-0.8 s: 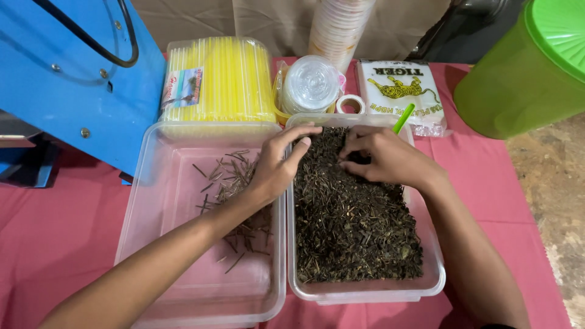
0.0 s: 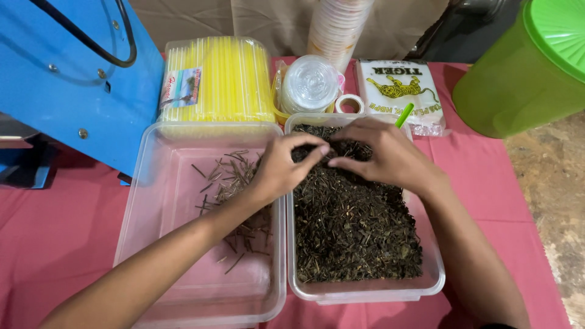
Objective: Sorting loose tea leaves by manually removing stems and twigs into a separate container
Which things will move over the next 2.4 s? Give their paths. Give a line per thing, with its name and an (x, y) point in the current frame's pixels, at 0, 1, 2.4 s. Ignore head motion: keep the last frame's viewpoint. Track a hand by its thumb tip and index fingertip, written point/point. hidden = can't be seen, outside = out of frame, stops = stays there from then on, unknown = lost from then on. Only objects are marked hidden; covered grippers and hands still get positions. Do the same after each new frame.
left hand: (324, 150)/(328, 148) (319, 147)/(326, 135) (319, 142)/(320, 125)
right hand: (331, 161)/(330, 141) (371, 157)/(365, 149) (339, 160)/(318, 152)

